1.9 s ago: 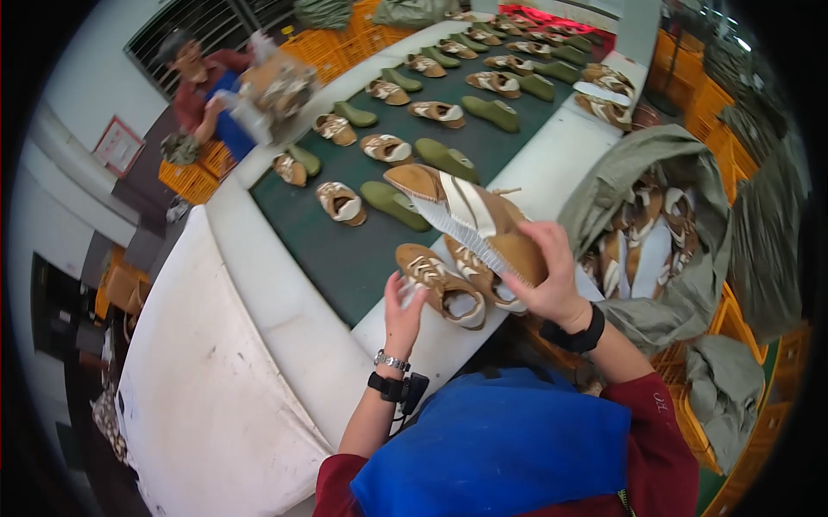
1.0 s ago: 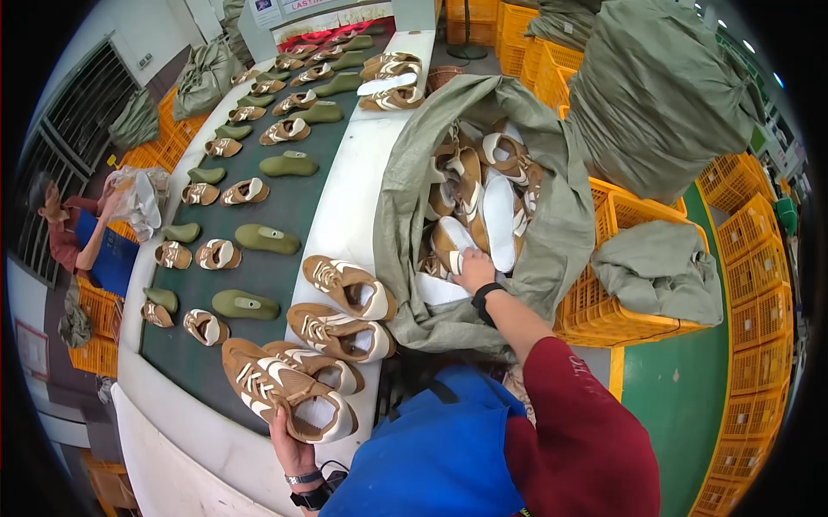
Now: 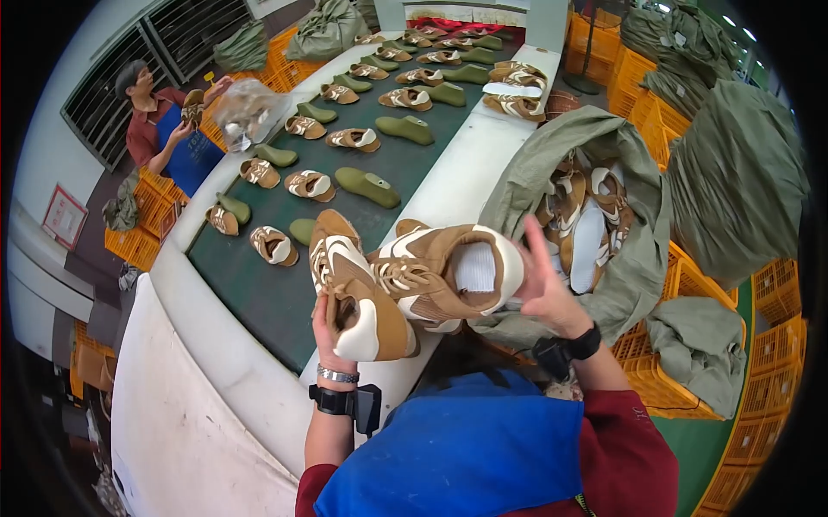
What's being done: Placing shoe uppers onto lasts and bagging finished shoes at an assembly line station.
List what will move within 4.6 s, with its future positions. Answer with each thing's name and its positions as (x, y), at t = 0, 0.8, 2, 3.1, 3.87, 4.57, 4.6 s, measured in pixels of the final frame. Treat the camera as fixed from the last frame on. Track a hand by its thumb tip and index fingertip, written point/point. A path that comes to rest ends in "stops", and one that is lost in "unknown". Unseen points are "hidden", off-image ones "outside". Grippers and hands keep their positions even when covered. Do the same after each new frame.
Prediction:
brown and white shoe upper: (356, 291) (371, 336) (304, 368) (320, 346) (324, 355) (349, 322) (347, 321)
brown and white shoe upper: (446, 274) (408, 313) stops
brown and white shoe upper: hidden hidden hidden (574, 185) (424, 267) stops
brown and white shoe upper: hidden hidden hidden hidden (608, 248) (573, 236) (565, 231)
left hand: (321, 295)/(339, 279) (350, 341)/(370, 332) (280, 380)/(295, 363) (292, 355)/(307, 342) (296, 368)/(308, 354) (324, 342)/(334, 327) (326, 342)/(334, 328)
right hand: (519, 311)/(516, 225) (502, 260)/(512, 236) (463, 239)/(458, 220) (596, 215)/(599, 221) (580, 259)/(588, 256) (612, 293)/(621, 261) (609, 289)/(620, 254)

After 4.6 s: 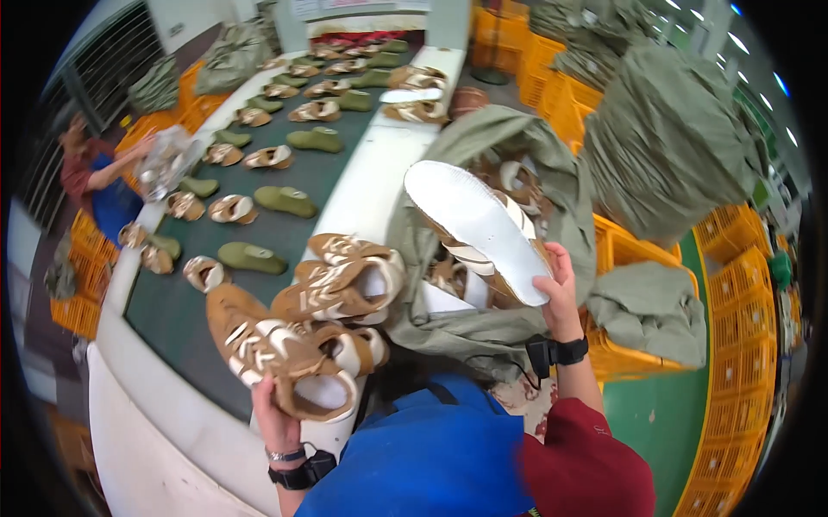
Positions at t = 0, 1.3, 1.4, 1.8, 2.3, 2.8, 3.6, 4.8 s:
brown and white shoe upper: (278, 355) (211, 409) (208, 408) (198, 420) (197, 431) stops
brown and white shoe upper: (479, 233) (182, 403) (179, 401) (174, 409) (174, 419) stops
brown and white shoe upper: hidden hidden hidden hidden (469, 295) (533, 275) (344, 289) (227, 355)
brown and white shoe upper: hidden hidden hidden hidden hidden hidden (494, 288) (412, 324)
left hand: (263, 379)/(268, 363) (182, 434)/(175, 426) (187, 437)/(176, 426) (180, 407)/(165, 388) (374, 358)/(377, 331) (371, 361)/(376, 335) (350, 336)/(338, 315) (247, 387)/(231, 359)
right hand: (536, 282)/(544, 245) (461, 341)/(453, 324) (490, 321)/(487, 303) (474, 319)/(474, 314) (470, 304)/(476, 297) (541, 284)/(543, 282) (490, 286)/(483, 281) (498, 315)/(487, 282)

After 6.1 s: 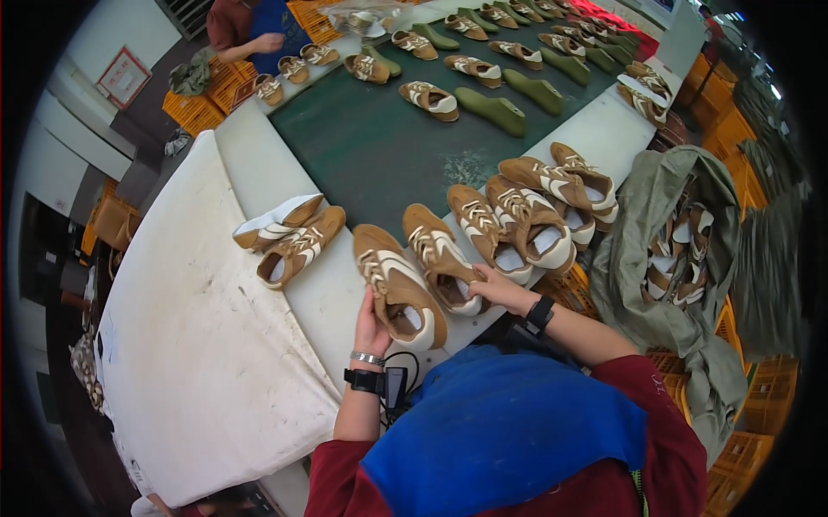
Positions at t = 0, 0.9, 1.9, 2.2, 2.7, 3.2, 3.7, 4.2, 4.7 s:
brown and white shoe upper: (399, 284) (434, 268) stops
brown and white shoe upper: (442, 258) (470, 248) stops
grey-green woven sack: (673, 265) (673, 265) (666, 260) (667, 260) (662, 247) (684, 241) (674, 245) (656, 196) (694, 238)
left hand: (367, 288)/(389, 280) (392, 303)/(362, 290) (632, 277)/(649, 256) (608, 259)/(607, 246) (622, 224)/(617, 221) (674, 233)/(688, 200) (636, 179)/(629, 179) (644, 80)/(650, 81) (694, 201)/(711, 174)
right hand: (467, 292)/(468, 270) (661, 256)/(661, 252) (636, 254)/(626, 248) (625, 260)/(627, 252) (690, 300)/(685, 295) (669, 283)/(666, 280) (700, 284)/(701, 271) (691, 226)/(699, 229) (738, 253)/(733, 243)

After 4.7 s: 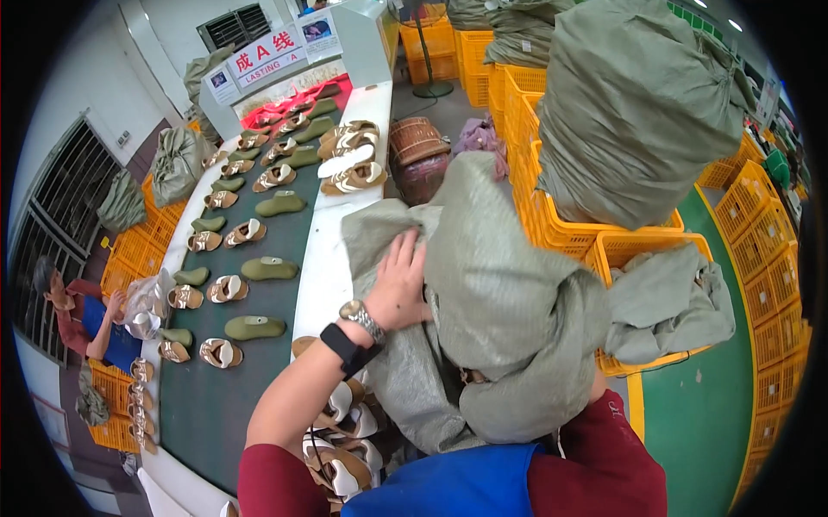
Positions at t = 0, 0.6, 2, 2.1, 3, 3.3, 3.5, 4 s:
brown and white shoe upper: hidden hidden (506, 330) (507, 329) (423, 381) (398, 387) (402, 386) (394, 395)
brown and white shoe upper: hidden hidden (508, 289) (508, 289) (498, 282) (485, 299) (479, 313) (470, 355)
brown and white shoe upper: hidden hidden (509, 286) (509, 286) (509, 286) (509, 286) (509, 286) (493, 285)
grey-green woven sack: (472, 310) (467, 245) (455, 311) stops
left hand: (428, 292)/(420, 237) (357, 109)/(377, 111) (457, 441)/(454, 422) (458, 441)/(454, 422) (425, 414)/(411, 383) (398, 418)/(387, 390) (397, 416)/(392, 391) (389, 429)/(386, 402)
right hand: (535, 275)/(521, 264) (562, 266)/(554, 264) (504, 357)/(508, 331) (507, 354)/(513, 330) (521, 297)/(517, 285) (496, 283)/(490, 284) (496, 298)/(485, 302) (499, 272)/(509, 248)

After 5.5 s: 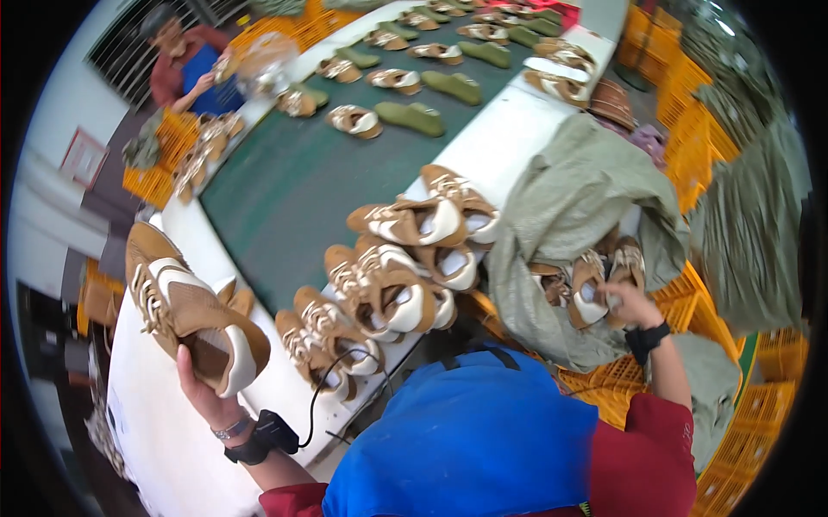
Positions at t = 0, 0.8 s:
brown and white shoe upper: (192, 310) (226, 354)
brown and white shoe upper: (626, 269) (599, 298)
left hand: (177, 351)/(187, 325) (231, 380)/(221, 365)
right hand: (618, 309)/(603, 292) (636, 305)/(630, 309)

